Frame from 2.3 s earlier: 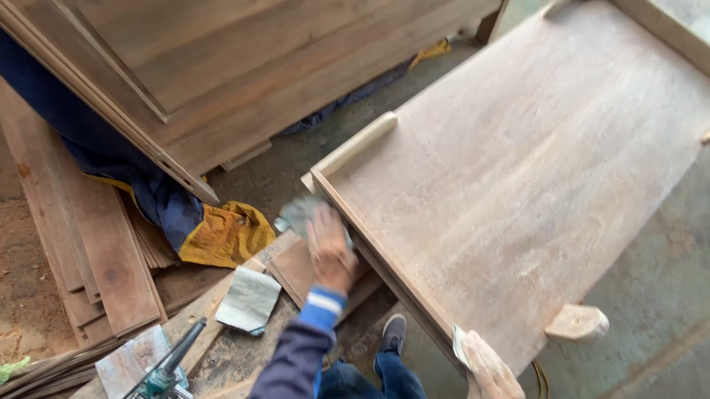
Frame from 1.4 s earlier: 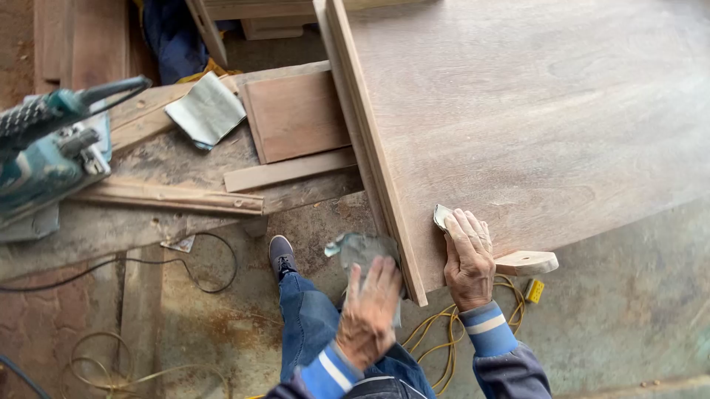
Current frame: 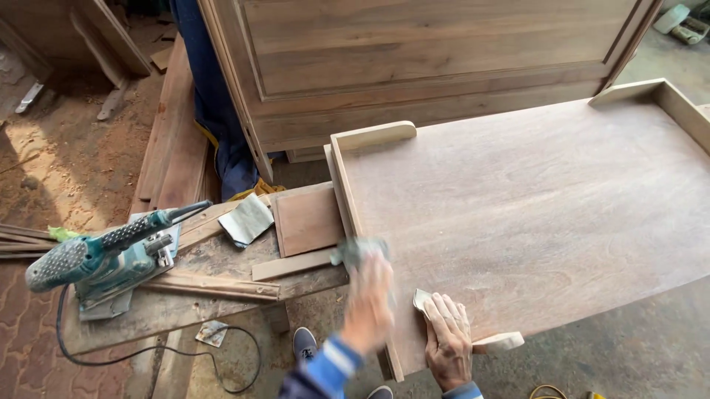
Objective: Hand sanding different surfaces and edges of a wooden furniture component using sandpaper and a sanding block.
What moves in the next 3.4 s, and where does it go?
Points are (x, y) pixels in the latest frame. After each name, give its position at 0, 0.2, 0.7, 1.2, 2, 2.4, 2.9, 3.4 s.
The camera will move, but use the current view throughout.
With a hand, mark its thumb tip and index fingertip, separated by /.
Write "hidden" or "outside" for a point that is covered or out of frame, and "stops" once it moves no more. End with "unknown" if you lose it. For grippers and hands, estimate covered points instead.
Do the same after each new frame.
worn grey-green sandpaper sheet: (362, 253) (345, 188) (339, 158) (386, 296) (335, 179) (343, 208) (356, 261) (364, 279)
left hand: (383, 289)/(383, 255) (368, 231)/(370, 203) (362, 186)/(364, 178) (415, 348)/(408, 310) (354, 189)/(338, 172) (371, 244)/(352, 213) (383, 300)/(366, 267) (391, 323)/(374, 288)

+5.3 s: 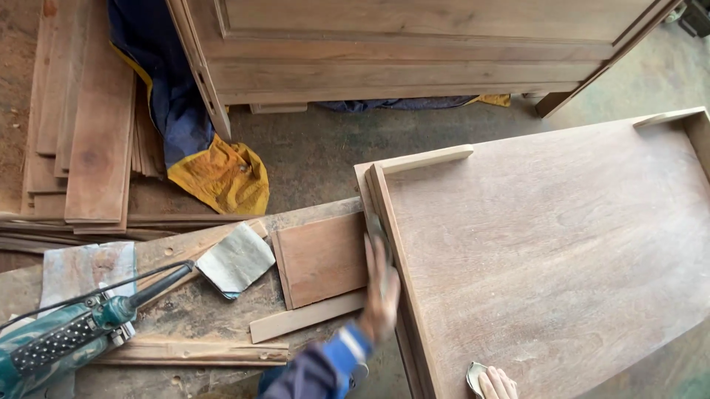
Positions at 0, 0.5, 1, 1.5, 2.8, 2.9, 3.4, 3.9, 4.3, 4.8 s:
worn grey-green sandpaper sheet: (377, 233) (411, 344) outside outside (367, 171) (368, 182) (387, 215) (409, 330) (423, 323) (428, 332)
small folded pale sandpaper: (476, 377) (480, 373) (478, 380) (480, 382) (461, 363) (466, 369) (486, 377) outside (464, 378) outside
left hand: (395, 272)/(377, 237) (428, 379)/(408, 337) outside outside (402, 172)/(369, 144) (403, 185)/(376, 156) (422, 259)/(425, 258) (447, 368)/(447, 337) (444, 337)/(430, 305) (448, 340)/(435, 308)
right hand: (483, 379)/(486, 371) (487, 390)/(488, 375) (485, 397)/(485, 381) outside/(486, 384) (467, 374)/(472, 363) (476, 382)/(478, 369) (492, 398)/(498, 375) outside outside/(469, 379) outside

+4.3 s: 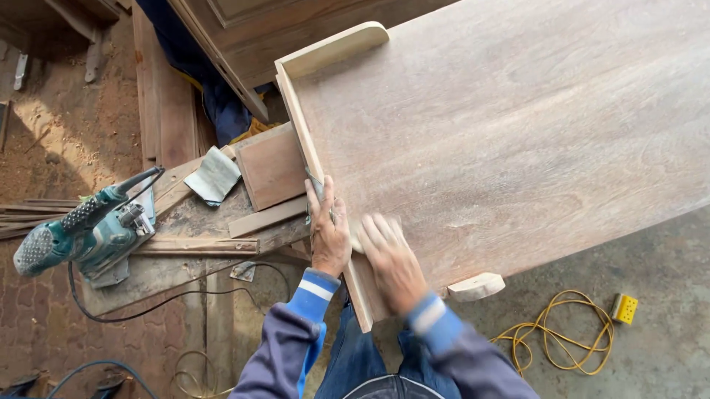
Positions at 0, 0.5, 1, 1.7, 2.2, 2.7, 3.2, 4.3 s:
worn grey-green sandpaper sheet: (317, 191) (318, 196) (314, 196) (316, 193) (317, 195) (317, 190) (299, 196) (310, 233)
small folded pale sandpaper: (361, 237) (378, 260) (375, 227) (394, 290) (400, 308) (400, 314) (410, 290) (462, 230)
left hand: (339, 203)/(326, 176) (340, 203)/(328, 177) (335, 204)/(326, 179) (340, 203)/(330, 178) (341, 203)/(331, 178) (344, 200)/(330, 178) (358, 207)/(345, 178) (361, 252)/(341, 217)
right hand: (377, 267)/(364, 237) (385, 294)/(371, 262) (371, 260)/(355, 229) (386, 318)/(373, 286) (395, 335)/(382, 306) (400, 334)/(385, 304) (413, 304)/(398, 279) (481, 246)/(450, 240)

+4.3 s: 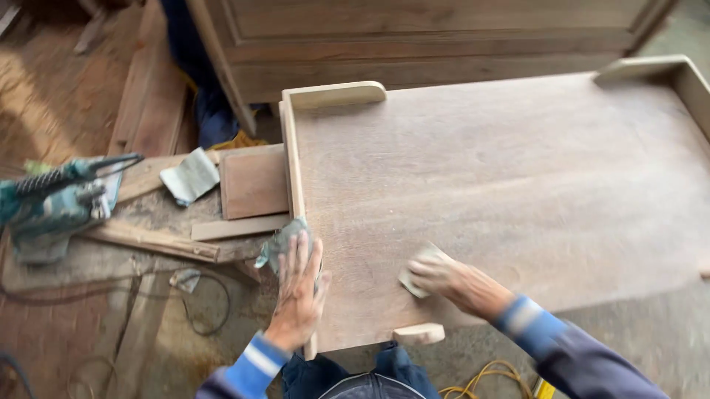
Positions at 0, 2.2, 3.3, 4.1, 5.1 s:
worn grey-green sandpaper sheet: (282, 245) (302, 202) hidden hidden (417, 174)
small folded pale sandpaper: (420, 272) (438, 263) (559, 270) (640, 290) (541, 246)
right hand: (435, 290)/(408, 279) (429, 286)/(427, 266) (538, 282)/(558, 276) (636, 290)/(617, 285) (538, 265)/(536, 257)

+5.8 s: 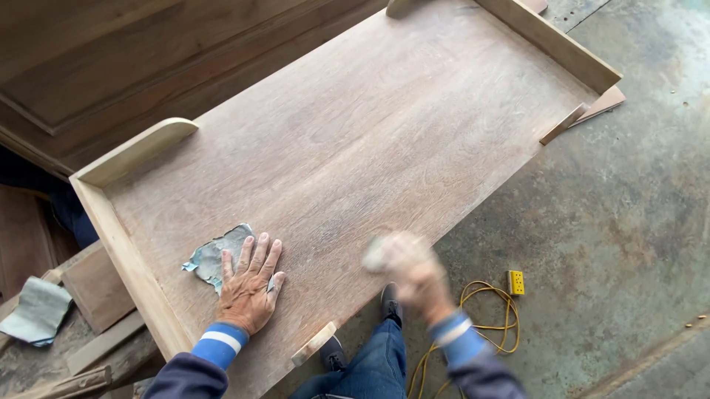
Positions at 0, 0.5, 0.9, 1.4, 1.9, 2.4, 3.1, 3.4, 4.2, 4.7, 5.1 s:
worn grey-green sandpaper sheet: (219, 256) (266, 203) (259, 208) (269, 315) (259, 345) (256, 357) (241, 364) (259, 349) (259, 351) (252, 355) (254, 352)
small folded pale sandpaper: (378, 254) (424, 189) (476, 139) (327, 346) (327, 345) (307, 352) (316, 359) (310, 347) (314, 361) (325, 355) (324, 356)
left hand: (282, 275)/(277, 241) (320, 235)/(320, 203) (273, 227)/(248, 209) (265, 364)/(265, 337) (293, 345)/(268, 361) (263, 398)/(254, 355) (242, 390)/(228, 372) (250, 363)/(227, 359) (248, 365)/(231, 355) (244, 375)/(228, 363) (244, 374)/(228, 363)
right hand: (395, 262)/(384, 257) (430, 204)/(434, 194) (466, 154)/(468, 161) (352, 343)/(327, 345) (344, 354)/(312, 370) (327, 353)/(302, 372) (325, 347)/(316, 364) (317, 341)/(321, 332) (329, 350)/(320, 356) (351, 341)/(321, 363) (349, 342)/(321, 363)

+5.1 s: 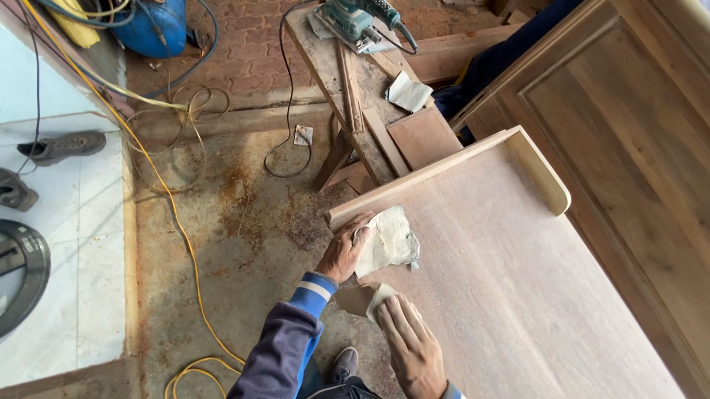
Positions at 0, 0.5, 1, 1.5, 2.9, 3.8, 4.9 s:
worn grey-green sandpaper sheet: (387, 239) (392, 240) (393, 243) (393, 237) (424, 275) stops
small folded pale sandpaper: (380, 300) (381, 294) (378, 292) (374, 277) (398, 311) (396, 297) (393, 324)
left hand: (366, 228)/(371, 214) (368, 228)/(372, 214) (372, 234)/(374, 217) (371, 232)/(374, 217) (394, 255)/(406, 232) (392, 256)/(404, 234) (387, 258)/(401, 236)
right hand: (387, 325)/(379, 297) (388, 318)/(379, 292) (376, 308)/(376, 295) (376, 303)/(366, 278) (387, 315)/(405, 298) (374, 299)/(395, 279) (390, 333)/(396, 315)

